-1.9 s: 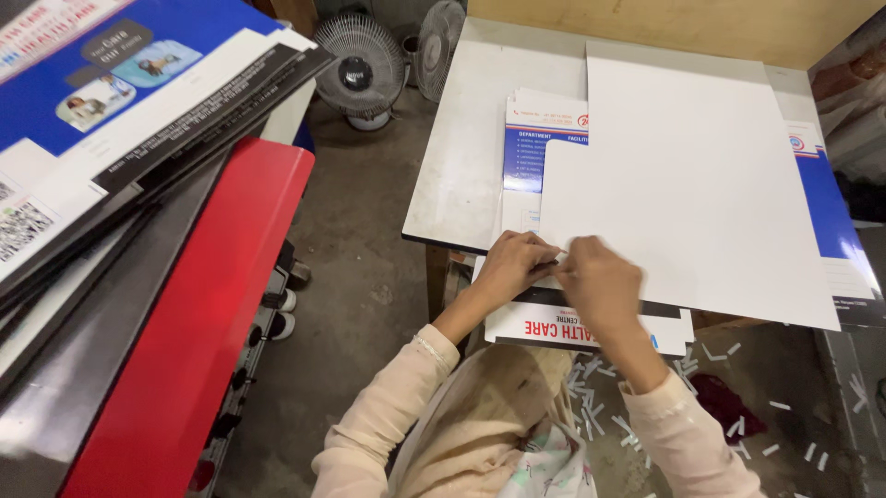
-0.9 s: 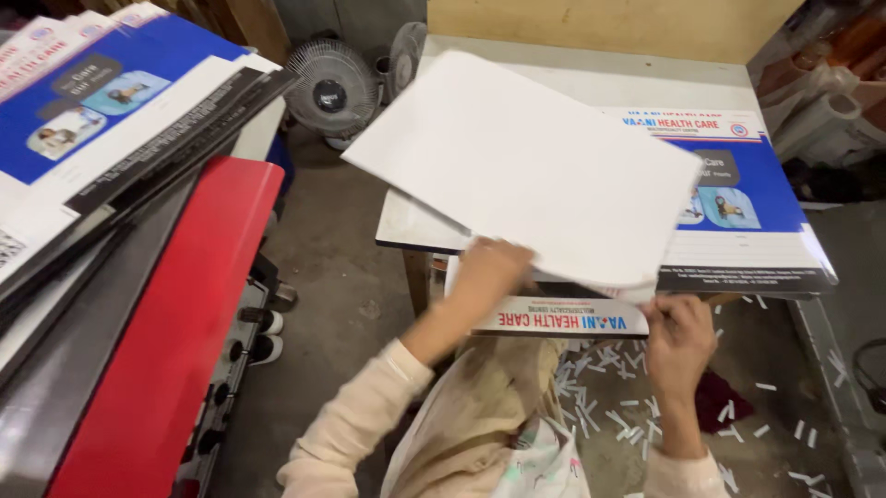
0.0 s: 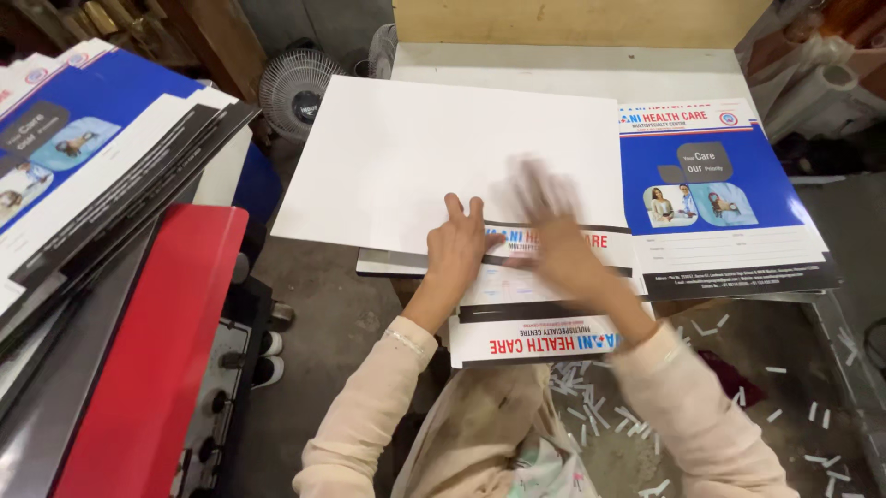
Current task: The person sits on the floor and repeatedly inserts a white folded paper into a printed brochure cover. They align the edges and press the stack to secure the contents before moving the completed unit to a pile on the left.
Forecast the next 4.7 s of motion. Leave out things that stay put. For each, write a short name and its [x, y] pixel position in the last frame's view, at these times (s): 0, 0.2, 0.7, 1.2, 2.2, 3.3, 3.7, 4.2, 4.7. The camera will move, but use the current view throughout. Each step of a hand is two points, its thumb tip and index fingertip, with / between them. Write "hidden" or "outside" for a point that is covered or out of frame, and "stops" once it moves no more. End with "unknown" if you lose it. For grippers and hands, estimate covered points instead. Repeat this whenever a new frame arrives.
printed blue and white folder sheet: [464, 169] [462, 172] [459, 163] [511, 187] outside [37, 204] stops
printed blue and white folder sheet: [678, 201] [678, 201] [678, 201] [678, 201] [678, 201] [670, 124] [501, 154] [483, 164] [480, 163]
left hand: [503, 237]/[477, 211] [509, 246]/[493, 200] [514, 245]/[494, 200] [572, 272]/[587, 247] [210, 385]/[189, 340] [628, 256]/[628, 203] [506, 280]/[527, 257] [533, 227]/[514, 195] [500, 255]/[475, 207]
right hand: [498, 263]/[506, 189] [563, 229]/[585, 173] [592, 208]/[617, 171] [632, 274]/[627, 272] [162, 274]/[50, 268] [855, 265]/[810, 228] [611, 289]/[614, 278] [561, 224]/[565, 185] [652, 266]/[668, 248]

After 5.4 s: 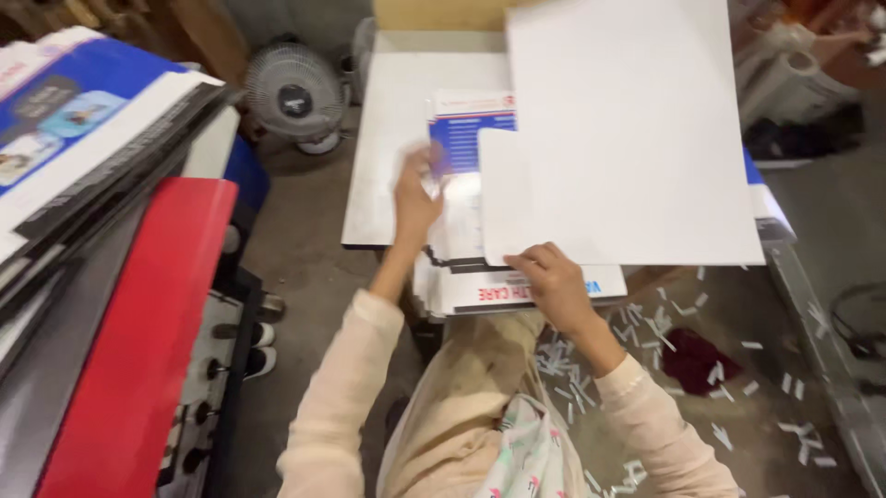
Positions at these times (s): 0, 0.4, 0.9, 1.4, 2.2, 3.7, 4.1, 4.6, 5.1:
printed blue and white folder sheet: [623, 138] [615, 153] [613, 157] [597, 152] [599, 152] [449, 148] [432, 152] [428, 146] [423, 157]
left hand: [453, 169]/[436, 142] [499, 253]/[492, 227] [503, 272]/[509, 247] [508, 258]/[512, 250] [506, 261]/[508, 256] [513, 252]/[499, 254] [508, 249]/[500, 248] [482, 221]/[451, 198] [482, 225]/[448, 199]
right hand: [530, 278]/[507, 256] [521, 246]/[521, 228] [527, 251]/[530, 246] [515, 244]/[515, 240] [514, 256]/[517, 251] [652, 309]/[660, 291] [578, 271]/[584, 266] [588, 249]/[601, 271] [483, 247]/[509, 180]

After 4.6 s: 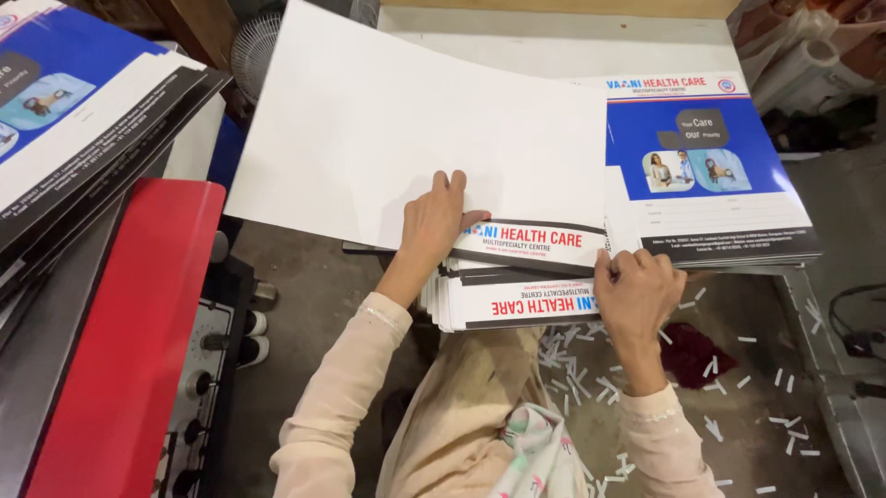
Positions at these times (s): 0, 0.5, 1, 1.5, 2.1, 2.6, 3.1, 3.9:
printed blue and white folder sheet: [436, 138] [431, 152] [436, 158] [444, 161] [483, 41] outside outside outside
printed blue and white folder sheet: [658, 173] [658, 173] [658, 173] [658, 173] [658, 173] [658, 173] [658, 173] [678, 50]
left hand: [489, 217]/[457, 192] [489, 222]/[454, 193] [545, 264]/[542, 218] [545, 266]/[538, 211] [482, 113]/[472, 84] [14, 346]/outside [424, 280]/[396, 240] [608, 209]/[588, 132]
right hand: [601, 251]/[614, 274] [492, 248]/[523, 176] [622, 191]/[619, 149] [593, 209]/[609, 158] [551, 223]/[629, 125] [93, 235]/[10, 228] [531, 292]/[487, 198] [758, 160]/[756, 144]

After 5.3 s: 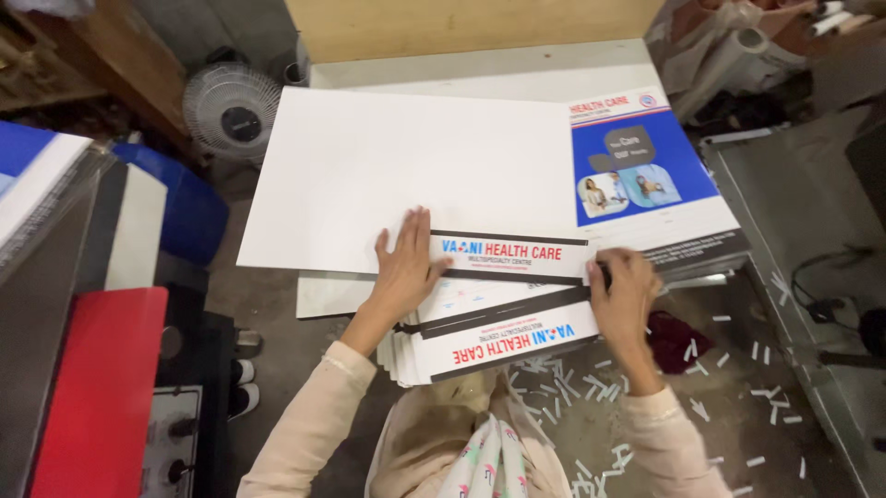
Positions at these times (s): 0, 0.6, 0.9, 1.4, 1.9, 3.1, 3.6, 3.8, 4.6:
printed blue and white folder sheet: [422, 180] [449, 179] [426, 203] [409, 206] [406, 209] [408, 202] stops
left hand: [449, 260]/[425, 214] [519, 290]/[541, 272] [458, 351]/[485, 320] [451, 362]/[447, 339] [454, 361]/[465, 335] [481, 343]/[490, 326] [483, 342]/[500, 328] [483, 338]/[498, 324] [492, 336]/[501, 321]
right hand: [593, 269]/[600, 258] [577, 285]/[565, 276] [531, 362]/[510, 352] [479, 357]/[476, 345] [484, 333]/[490, 327] [510, 332]/[511, 320] [515, 331]/[511, 315] [516, 325]/[510, 310] [521, 323]/[517, 305]

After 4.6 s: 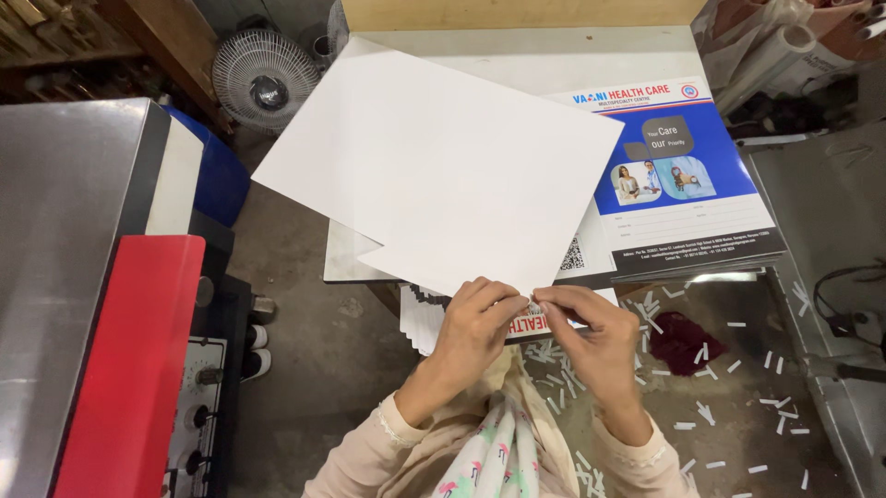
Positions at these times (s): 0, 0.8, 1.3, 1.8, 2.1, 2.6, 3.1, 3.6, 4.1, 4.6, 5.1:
printed blue and white folder sheet: [440, 169] [440, 170] [434, 157] [426, 168] [432, 173] [427, 169] [462, 163] [412, 33] [2, 293] [63, 215] [63, 215]
printed blue and white folder sheet: [634, 187] [634, 187] [634, 187] [634, 187] [634, 187] [634, 187] [634, 187] [634, 187] [634, 187] [634, 187] [580, 189]
left hand: [513, 316]/[524, 301] [550, 308]/[562, 292] [479, 233]/[455, 202] [484, 241]/[461, 198] [526, 259]/[521, 210] [544, 269]/[543, 223] [481, 264]/[445, 198] [335, 138]/[365, 151] [126, 441]/[106, 397] [458, 346]/[405, 279] [482, 351]/[485, 313]
right hand: [544, 305]/[542, 287] [575, 312]/[585, 296] [595, 260]/[598, 259] [486, 274]/[505, 224] [567, 216]/[578, 164] [584, 198]/[608, 144] [571, 287]/[571, 269] [407, 304]/[418, 192] [129, 307]/[48, 326] [537, 353]/[505, 260] [559, 259]/[552, 247]

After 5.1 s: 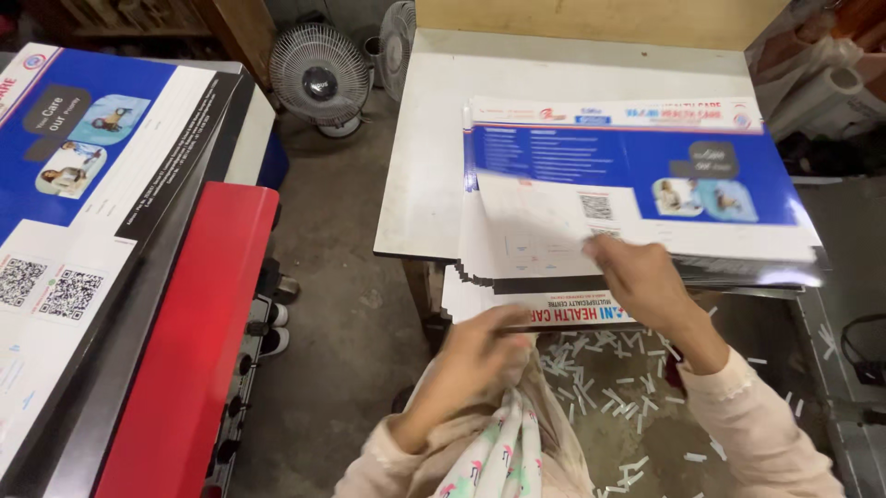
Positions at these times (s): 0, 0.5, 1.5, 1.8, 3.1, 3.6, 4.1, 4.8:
printed blue and white folder sheet: [637, 187] [594, 97] [481, 167] [486, 167] [625, 135] [627, 138] stops
left hand: [515, 341]/[520, 305] [568, 234]/[620, 193] [557, 233]/[549, 199] [512, 239]/[493, 193] [514, 267]/[507, 247] [517, 282]/[527, 241] [515, 262]/[520, 253] [517, 268]/[520, 257]
right hand: [597, 261]/[591, 250] [744, 256]/[723, 256] [597, 212]/[603, 178] [643, 227]/[670, 208] [528, 262]/[529, 245] [530, 260]/[537, 253] [519, 250]/[519, 246] [522, 258]/[522, 253]

